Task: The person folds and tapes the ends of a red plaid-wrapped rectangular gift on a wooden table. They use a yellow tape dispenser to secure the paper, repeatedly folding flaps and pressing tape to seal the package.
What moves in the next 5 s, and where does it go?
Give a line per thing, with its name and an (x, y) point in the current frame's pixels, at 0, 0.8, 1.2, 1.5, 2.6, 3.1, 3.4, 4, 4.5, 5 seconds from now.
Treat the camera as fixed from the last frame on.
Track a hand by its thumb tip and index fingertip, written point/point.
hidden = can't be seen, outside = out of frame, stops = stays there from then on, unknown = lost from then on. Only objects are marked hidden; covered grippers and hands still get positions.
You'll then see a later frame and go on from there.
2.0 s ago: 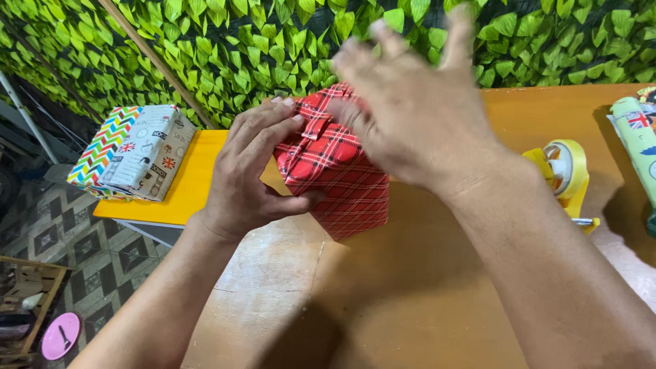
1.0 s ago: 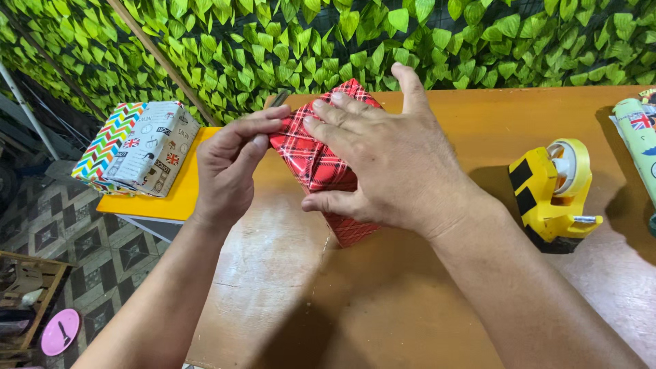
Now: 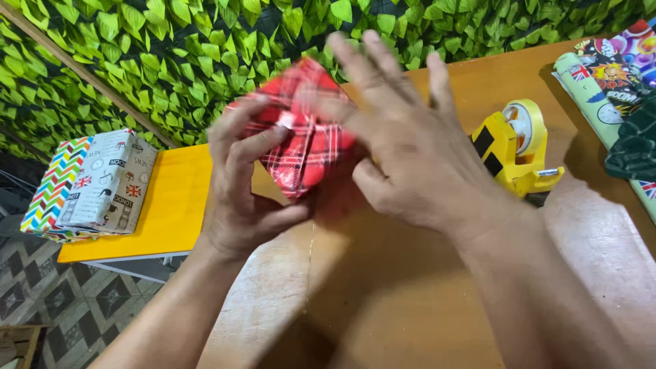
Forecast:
red plaid-wrapped gift box: (299, 133) (434, 149) (407, 151) (375, 146) (399, 146) (398, 145) (397, 146) (395, 142) (395, 141) (415, 156)
left hand: (325, 203)/(282, 129) (460, 204)/(463, 178) (432, 202)/(420, 180) (392, 225)/(338, 173) (413, 220)/(417, 184) (414, 220)/(416, 184) (412, 219)/(415, 183) (413, 215)/(417, 177) (413, 214)/(417, 177) (404, 197)/(420, 141)
right hand: (368, 161)/(308, 111) (538, 154)/(529, 165) (439, 184)/(450, 116) (410, 214)/(415, 145) (547, 146)/(544, 160) (525, 159)/(523, 173) (533, 154)/(530, 164) (553, 197)/(549, 203) (536, 205)/(533, 210) (481, 233)/(478, 229)

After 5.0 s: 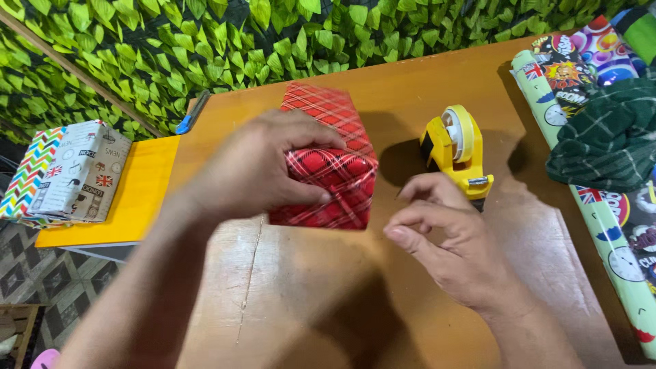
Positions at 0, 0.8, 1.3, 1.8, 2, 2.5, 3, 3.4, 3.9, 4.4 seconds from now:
red plaid-wrapped gift box: (328, 159) (334, 182) (336, 180) (337, 170) (345, 147) (302, 150) (238, 174) (236, 172) (298, 157) (313, 157)
left hand: (319, 198)/(332, 145) (339, 196)/(366, 134) (342, 197)/(369, 141) (331, 202)/(357, 148) (333, 208)/(302, 123) (315, 225)/(258, 175) (251, 234)/(183, 204) (245, 237)/(178, 203) (271, 222)/(215, 157) (288, 234)/(267, 194)
right hand: (392, 235)/(392, 230) (364, 223)/(383, 217) (356, 209)/(402, 210) (362, 214)/(377, 160) (368, 202)/(387, 154) (331, 221)/(339, 175) (264, 229)/(261, 183) (259, 230)/(260, 185) (307, 218)/(322, 193) (323, 240)/(342, 223)

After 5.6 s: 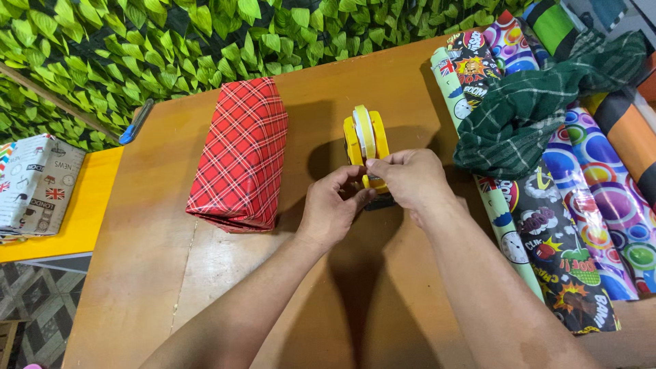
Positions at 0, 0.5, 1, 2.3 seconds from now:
left hand: (372, 195)/(368, 178) (371, 195)/(364, 177) (367, 199)/(365, 178) (206, 279)/(205, 276)
right hand: (369, 160)/(370, 170) (382, 194)/(379, 204) (380, 194)/(378, 205) (231, 282)/(236, 269)

